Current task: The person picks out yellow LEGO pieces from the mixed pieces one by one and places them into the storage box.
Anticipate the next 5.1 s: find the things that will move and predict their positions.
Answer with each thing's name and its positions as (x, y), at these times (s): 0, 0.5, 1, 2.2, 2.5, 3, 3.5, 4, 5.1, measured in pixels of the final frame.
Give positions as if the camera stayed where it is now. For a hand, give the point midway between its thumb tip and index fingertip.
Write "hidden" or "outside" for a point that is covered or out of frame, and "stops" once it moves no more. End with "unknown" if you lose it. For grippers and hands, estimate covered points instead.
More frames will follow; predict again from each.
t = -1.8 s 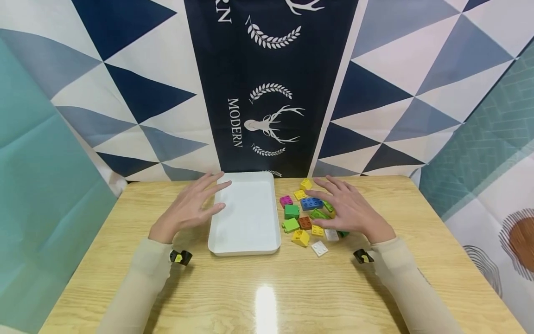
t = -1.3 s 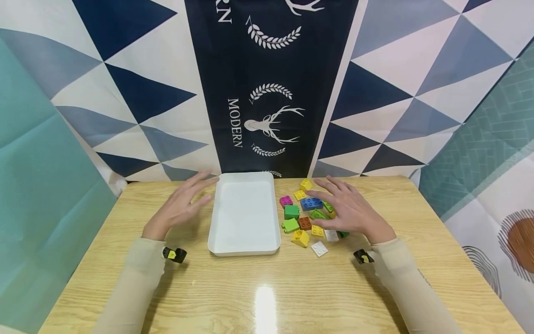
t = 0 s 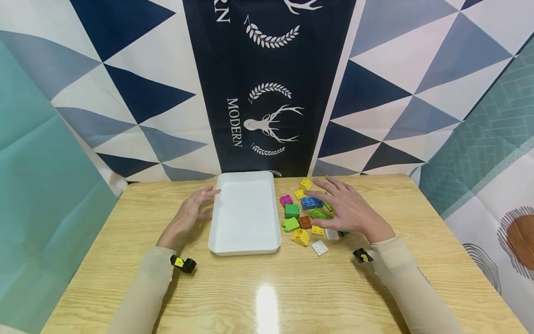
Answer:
left hand: (220, 191) (221, 192) (220, 194) (225, 207) stops
right hand: (317, 208) (317, 208) (317, 207) (317, 207) (319, 206) (327, 198) (333, 205) (339, 213) (341, 219)

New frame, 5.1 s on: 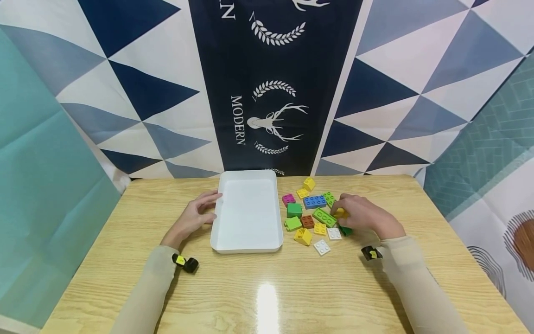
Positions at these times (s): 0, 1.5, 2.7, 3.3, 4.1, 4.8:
yellow sloped LEGO brick with printed marking: (340, 212) (341, 211) (341, 199) (341, 195) (340, 189) (330, 185)
right hand: (344, 219) (345, 218) (345, 204) (345, 199) (342, 193) (332, 190)

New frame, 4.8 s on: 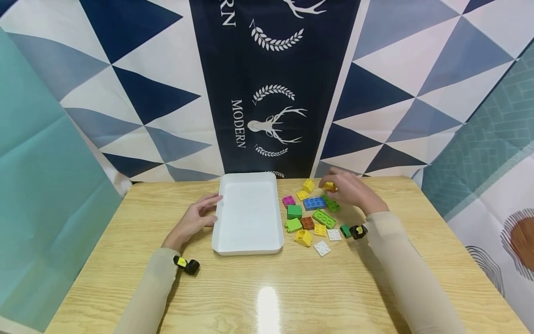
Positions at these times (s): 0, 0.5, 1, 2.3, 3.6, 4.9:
yellow sloped LEGO brick with printed marking: (330, 186) (324, 185) (316, 181) (285, 178) (267, 178) (262, 177)
right hand: (332, 191) (326, 191) (319, 188) (287, 184) (269, 184) (267, 182)

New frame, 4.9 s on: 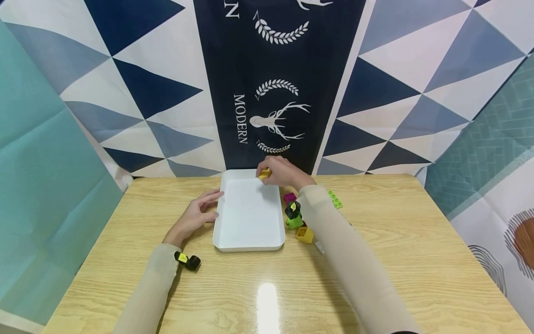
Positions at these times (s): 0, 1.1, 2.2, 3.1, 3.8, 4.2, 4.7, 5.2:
yellow sloped LEGO brick with printed marking: (264, 173) (258, 191) (257, 194) (257, 194) (262, 196) stops
right hand: (268, 179) (265, 196) (265, 200) (264, 200) (264, 197) (264, 192) (264, 191) (269, 187)

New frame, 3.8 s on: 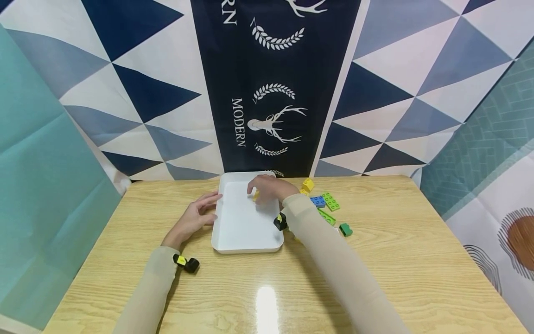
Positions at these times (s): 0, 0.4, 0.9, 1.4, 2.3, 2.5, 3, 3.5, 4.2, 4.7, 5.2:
right hand: (262, 199) (262, 194) (262, 193) (267, 189) (281, 187) (285, 186) (297, 185) (308, 184) (310, 186) (312, 191) (312, 193)

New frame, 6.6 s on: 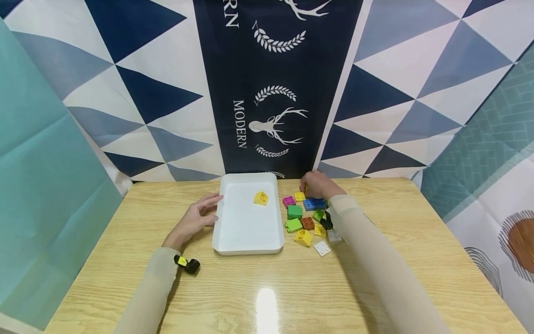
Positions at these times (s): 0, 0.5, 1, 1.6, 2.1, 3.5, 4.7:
small yellow LEGO brick: (306, 188) hidden hidden (307, 181) (307, 178) (295, 173) (277, 177)
right hand: (313, 195) (314, 195) (313, 195) (316, 187) (317, 185) (304, 182) (285, 185)

